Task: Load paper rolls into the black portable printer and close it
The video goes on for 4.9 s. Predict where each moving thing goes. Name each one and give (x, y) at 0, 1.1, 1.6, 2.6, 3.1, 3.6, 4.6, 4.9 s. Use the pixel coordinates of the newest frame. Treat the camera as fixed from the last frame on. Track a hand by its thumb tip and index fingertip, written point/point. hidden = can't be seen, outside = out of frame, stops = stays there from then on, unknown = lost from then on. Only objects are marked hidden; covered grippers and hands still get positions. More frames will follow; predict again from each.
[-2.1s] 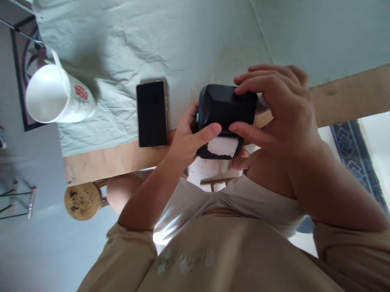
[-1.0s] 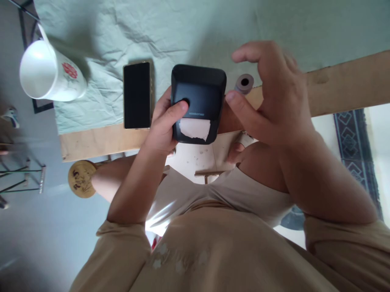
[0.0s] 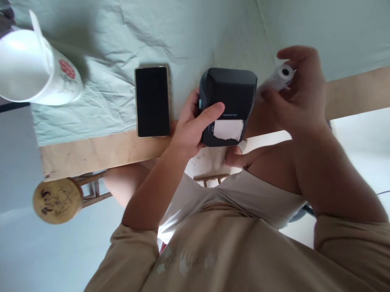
black portable printer: (226, 105) (220, 104) (216, 105) (223, 101) (221, 100) (219, 102) stops
white paper roll with narrow core: (277, 79) (264, 53) (264, 53) (264, 53) (264, 53) (264, 53) (242, 80) (226, 89)
white paper roll with wide black core: hidden hidden hidden (226, 103) (261, 73) (295, 43) stops
left hand: (222, 101)/(216, 92) (199, 91)/(206, 93) (187, 98)/(191, 105) (210, 96)/(211, 96) (204, 94)/(208, 97) (198, 97)/(204, 99) (204, 96)/(206, 93) (208, 97)/(208, 92)
right hand: (266, 97)/(271, 58) (247, 108)/(245, 73) (230, 115)/(221, 85) (234, 109)/(232, 94) unknown

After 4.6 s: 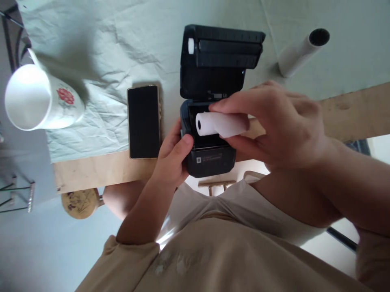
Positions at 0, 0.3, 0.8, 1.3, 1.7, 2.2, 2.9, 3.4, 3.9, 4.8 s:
black portable printer: (209, 131) (209, 132) (207, 131) (209, 135) (210, 140) (211, 140) (212, 140) (210, 141) (211, 137) (212, 132)
white paper roll with narrow core: (222, 124) (208, 128) (209, 133) hidden hidden hidden hidden hidden hidden (215, 133)
left hand: (187, 130)/(196, 118) (191, 130)/(198, 116) (209, 154)/(191, 115) (207, 162)/(190, 116) (203, 153)/(198, 123) (208, 152)/(200, 116) (207, 152)/(200, 118) (203, 152)/(199, 118) (180, 124)/(194, 116) (188, 128)/(201, 120)
right hand: (221, 139)/(216, 114) (225, 133)/(229, 132) (230, 166)/(233, 150) unknown

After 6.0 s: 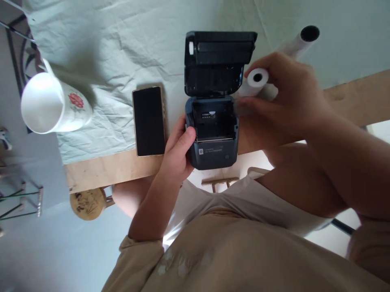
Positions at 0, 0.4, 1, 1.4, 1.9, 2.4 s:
white paper roll with wide black core: (300, 44) (300, 44) (324, 30) (225, 117) (213, 128) (217, 144)
left hand: (190, 123)/(203, 117) (190, 123)/(199, 113) (193, 124)/(200, 113) (194, 125)/(202, 113) (205, 142)/(202, 114) (214, 153)/(200, 109)
right hand: (241, 103)/(245, 81) (310, 51)/outside (316, 49)/outside (232, 124)/(220, 109) (217, 154)/(222, 145) unknown

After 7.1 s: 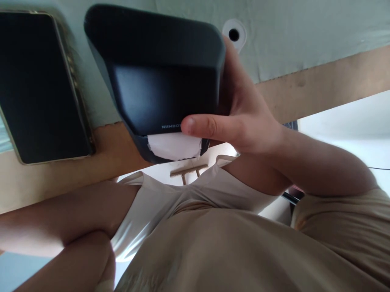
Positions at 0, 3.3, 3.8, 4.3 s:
black portable printer: (161, 85) (108, 83) (108, 98) (157, 89)

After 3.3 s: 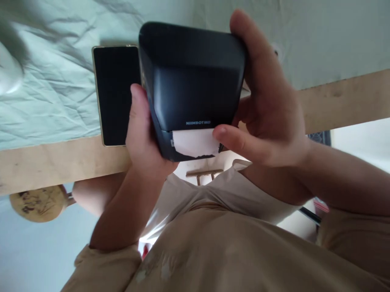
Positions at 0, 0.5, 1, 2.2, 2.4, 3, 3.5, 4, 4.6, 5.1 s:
black portable printer: (191, 91) (190, 100) (214, 94) (193, 91) (195, 89) (192, 93) (193, 92) (198, 95) (194, 97) (197, 98)
white paper roll with narrow core: (262, 67) (262, 67) (262, 67) (262, 67) (262, 67) (262, 67) (255, 69) (316, 52) (198, 105) (199, 107)
white paper roll with wide black core: hidden hidden (212, 109) hidden hidden (323, 8) stops
right hand: (212, 137)/(206, 24) (212, 135)/outside (244, 60)/(237, 74) unknown

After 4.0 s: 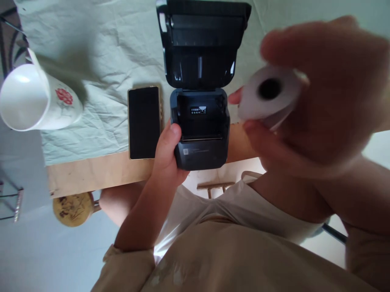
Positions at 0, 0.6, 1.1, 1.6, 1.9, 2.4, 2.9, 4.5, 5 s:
black portable printer: (200, 120) (196, 123) (199, 122) (200, 131) (200, 132) (200, 132) (207, 123) (198, 116) (197, 118)
white paper roll with narrow core: (269, 97) (199, 128) (202, 128) hidden hidden hidden (208, 127) (239, 104) (239, 104)
white paper roll with wide black core: (282, 61) (282, 61) (282, 61) (282, 61) (282, 61) (282, 61) (282, 61) (282, 61) (289, 55)
left hand: (168, 118)/(190, 115) (168, 126)/(185, 115) (200, 146)/(185, 117) (177, 135)/(187, 114) (174, 127)/(190, 121) (167, 119)/(185, 119) (169, 122)/(201, 123) (160, 112)/(191, 111) (161, 115)/(191, 117)
right hand: (244, 120)/(228, 74) (207, 144)/(213, 145) (242, 97)/(255, 9) (211, 133)/(203, 92) (201, 144)/(200, 96) (215, 156)/(201, 99) (268, 78)/(273, 87) (303, 64)/(299, 22) (278, 71)/(283, 31)

